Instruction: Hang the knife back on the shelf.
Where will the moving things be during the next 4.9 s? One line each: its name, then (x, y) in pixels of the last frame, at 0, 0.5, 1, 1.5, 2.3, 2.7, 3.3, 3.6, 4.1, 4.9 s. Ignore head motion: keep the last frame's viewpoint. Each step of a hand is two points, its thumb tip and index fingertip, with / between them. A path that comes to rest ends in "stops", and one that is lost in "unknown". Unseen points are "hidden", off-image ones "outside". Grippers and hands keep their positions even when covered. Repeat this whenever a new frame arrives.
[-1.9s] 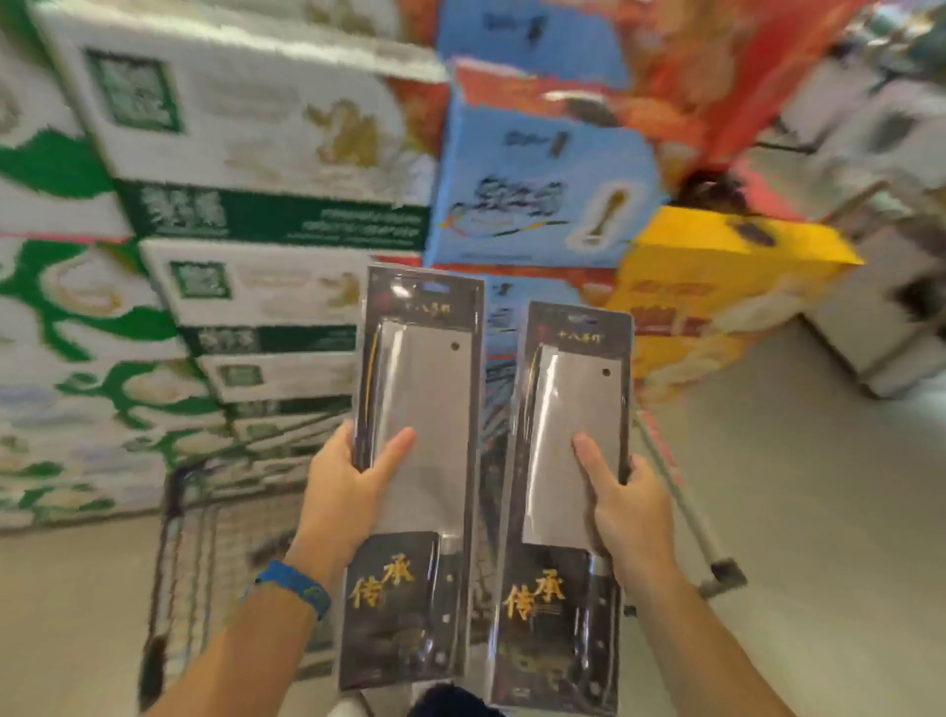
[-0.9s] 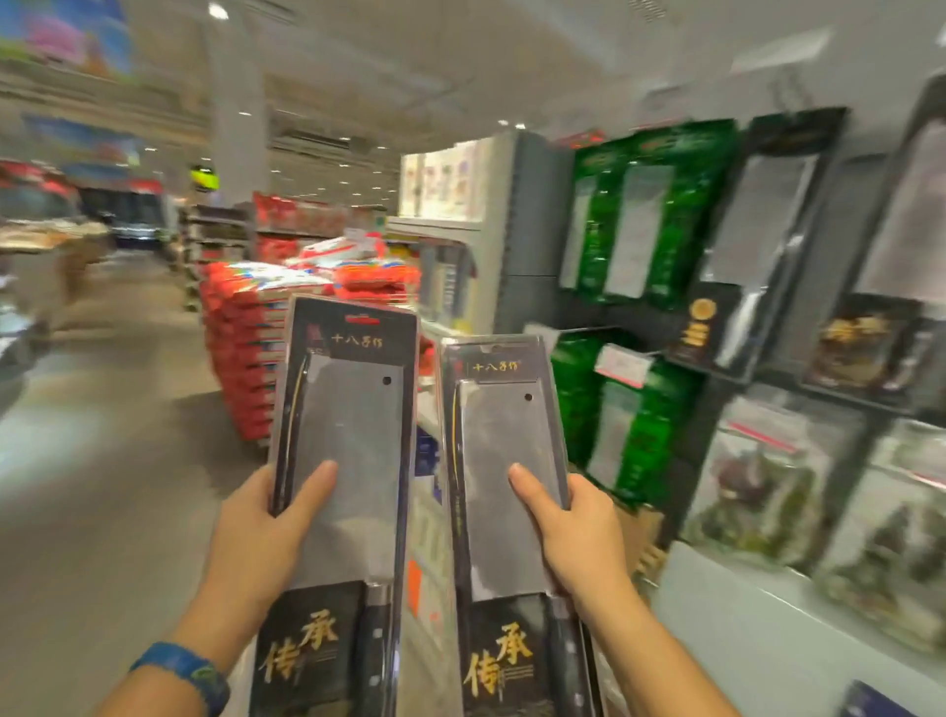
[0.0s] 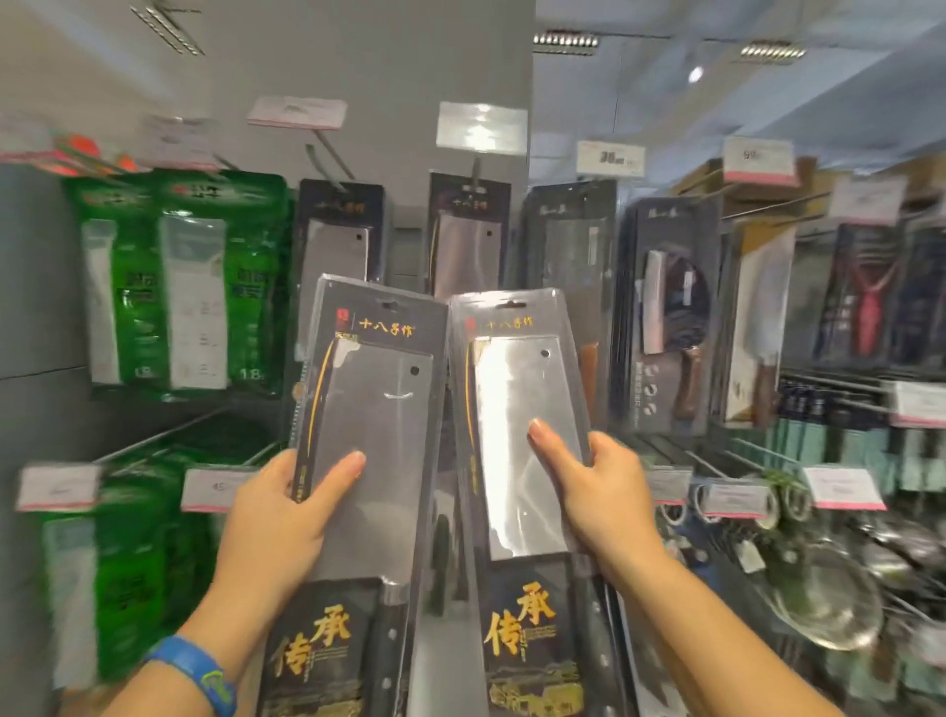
packaged cleaver with black and gold card: (355, 517) (390, 411) (417, 353) (434, 332) (418, 319) (423, 321) (434, 327) (420, 331) (428, 327) (426, 334)
packaged cleaver with black and gold card: (535, 517) (580, 346) (581, 268) (580, 271) (573, 266) (579, 285) (582, 287) (578, 289) stops
left hand: (358, 462)/(347, 464) (386, 326)/(354, 375) (417, 292)/(386, 326) (432, 270)/(407, 301) (431, 261)/(398, 297) (430, 257)/(398, 294) (432, 262)/(413, 300) (407, 261)/(400, 300) (432, 264)/(405, 306) (417, 254)/(407, 303)
right hand: (538, 421)/(577, 470) (569, 257)/(606, 303) (577, 191)/(615, 243) (575, 196)/(606, 240) (569, 183)/(601, 234) (575, 200)/(599, 246) (574, 209)/(598, 248) (573, 210)/(599, 251) (569, 206)/(602, 253) (570, 211)/(593, 253)

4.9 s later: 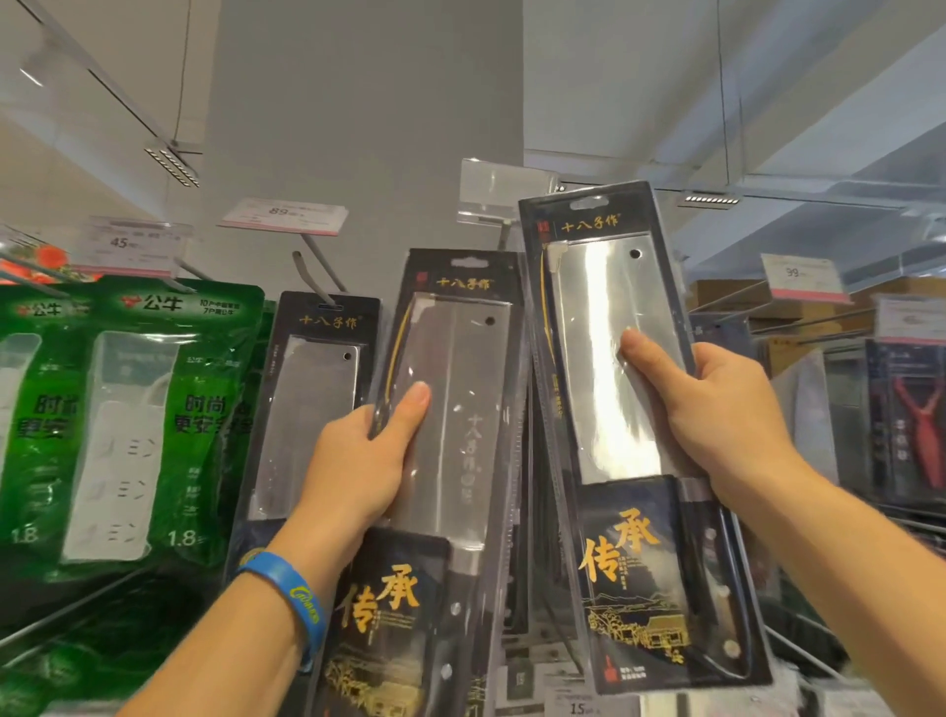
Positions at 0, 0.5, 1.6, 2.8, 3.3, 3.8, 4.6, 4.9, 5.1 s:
packaged cleaver with black and gold card: (436, 495) (464, 478) (437, 506) (437, 506) (437, 506) (437, 506) hidden hidden hidden
packaged cleaver with black and gold card: (639, 436) (616, 447) (516, 486) (519, 490) (513, 495) (519, 487) (483, 479) (478, 470) (472, 467)
clear price tag holder: (504, 188) (504, 188) (508, 200) (518, 205) (517, 219) (516, 219) (511, 251) (513, 247) (512, 239)
left hand: (425, 383)/(405, 443) (461, 401)/(422, 424) (518, 200)/(486, 227) (526, 202)/(484, 232) (526, 212)/(489, 230) (520, 213)/(487, 231) (493, 236)/(498, 221) (486, 256)/(491, 225) (488, 274)/(485, 229)
right hand: (630, 331)/(646, 380) (608, 341)/(637, 395) (511, 408)/(565, 465) (521, 405)/(524, 442) (513, 400)/(522, 441) (524, 398)/(535, 444) (482, 402)/(520, 428) (482, 407)/(524, 420) (483, 437)/(518, 432)

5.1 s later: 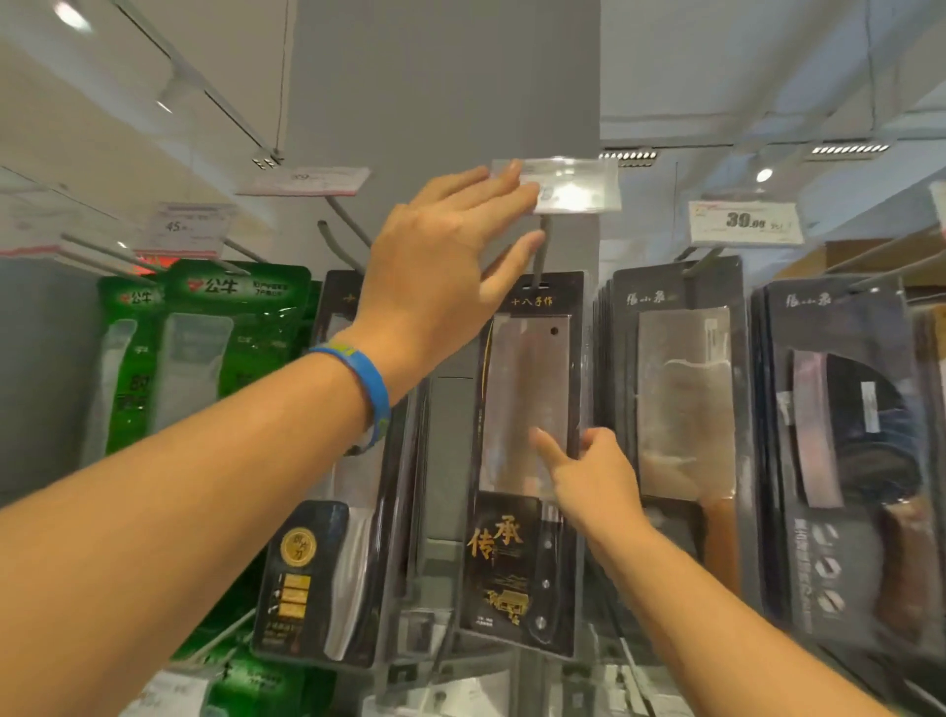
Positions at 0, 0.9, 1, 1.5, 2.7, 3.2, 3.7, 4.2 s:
packaged cleaver with black and gold card: (525, 458) (543, 435) stops
packaged cleaver with steel handle: (337, 480) (355, 461) (350, 460) (356, 450) (304, 457) (294, 466) (366, 455) (340, 446)
packaged cleaver with steel handle: hidden hidden hidden hidden (396, 435) (401, 447) (410, 447) (410, 447)
left hand: (527, 229)/(526, 176) (324, 425)/(285, 400) (325, 415)/(285, 390) (381, 405)/(310, 369) (225, 337)/(290, 391) (199, 336)/(280, 385) (438, 395)/(386, 273) (401, 381)/(383, 282)
right hand: (536, 426)/(580, 422) (391, 446)/(419, 421) (392, 430)/(419, 411) (371, 430)/(398, 391) (396, 405)/(405, 387) (383, 413)/(392, 398) (408, 374)/(420, 354) (388, 374)/(386, 353)

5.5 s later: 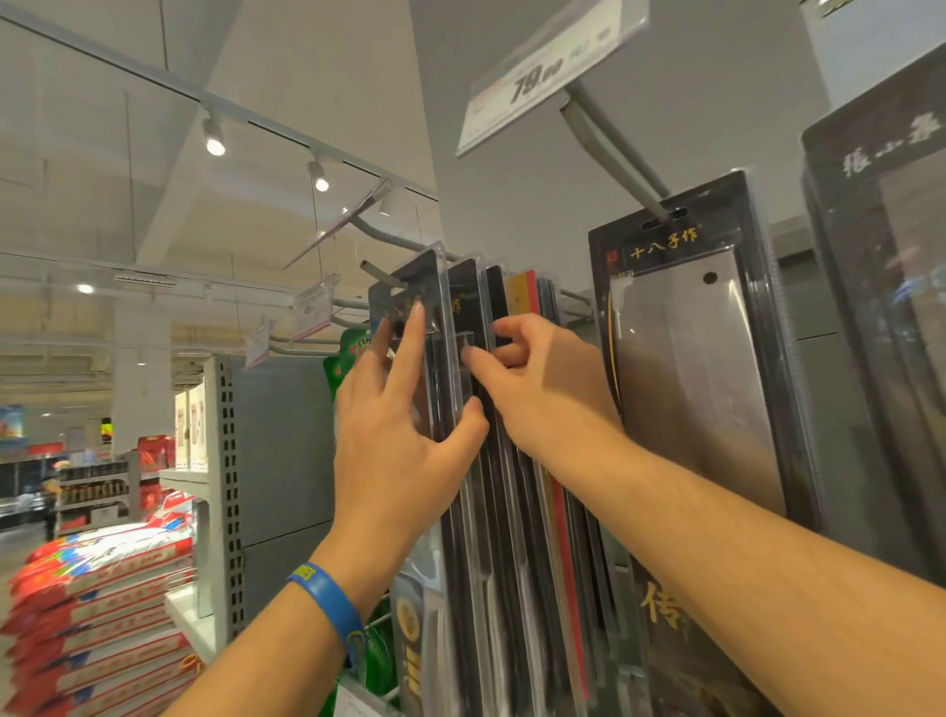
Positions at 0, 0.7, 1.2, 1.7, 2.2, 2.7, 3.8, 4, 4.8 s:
knife package with red and gold edge: (554, 488) (554, 488) (535, 471) (532, 481) stops
right hand: (471, 340)/(486, 313) (552, 329)/(537, 318) (520, 376)/(521, 357) (556, 355)/(561, 341) (532, 369)/(532, 354) (491, 346)/(509, 329) (569, 344)/(564, 339) (552, 360)/(561, 354) (540, 365)/(530, 351)

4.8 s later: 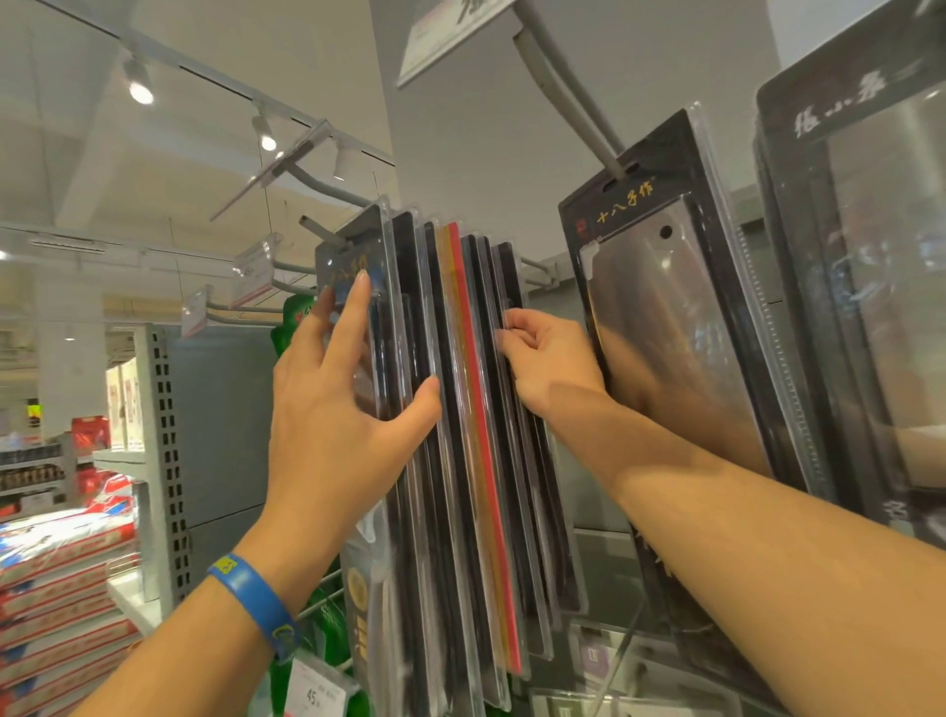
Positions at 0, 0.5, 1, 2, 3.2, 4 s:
packaged cleaver with black and gold card: hidden hidden hidden hidden (641, 408) (663, 415)
packaged cleaver with black and gold card: (680, 384) (680, 384) (680, 384) (613, 418) (686, 437) (675, 428)
packaged cleaver with steel handle: (370, 473) (373, 479) (372, 446) stops
left hand: (435, 383)/(360, 269) (437, 386)/(349, 282) (559, 386)/(545, 342) (733, 423)/(506, 331) (776, 382)/(519, 246) (753, 391)/(519, 245)
right hand: (497, 331)/(487, 318) (539, 330)/(529, 330) (647, 309)/(650, 269) (703, 431)/(677, 380) (668, 368)/(705, 349) (673, 379)/(650, 339)

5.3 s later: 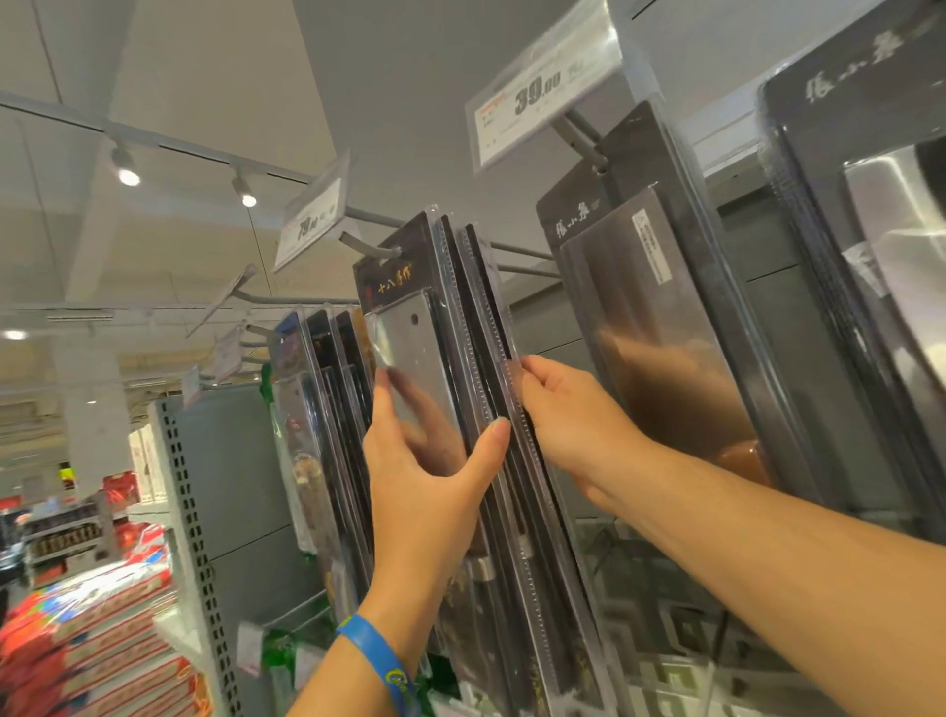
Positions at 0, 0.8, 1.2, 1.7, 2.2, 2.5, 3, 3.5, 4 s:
packaged cleaver with black and gold card: (443, 466) (445, 463) (421, 470) hidden hidden hidden hidden hidden hidden
packaged cleaver with black and gold card: (529, 444) (536, 447) (499, 397) hidden hidden hidden hidden hidden hidden
left hand: (504, 432)/(377, 363) (512, 425)/(386, 381) (538, 415)/(564, 427) outside outside outside outside outside outside
right hand: (508, 360)/(481, 376) (528, 365)/(508, 379) (631, 411)/(626, 435) unknown

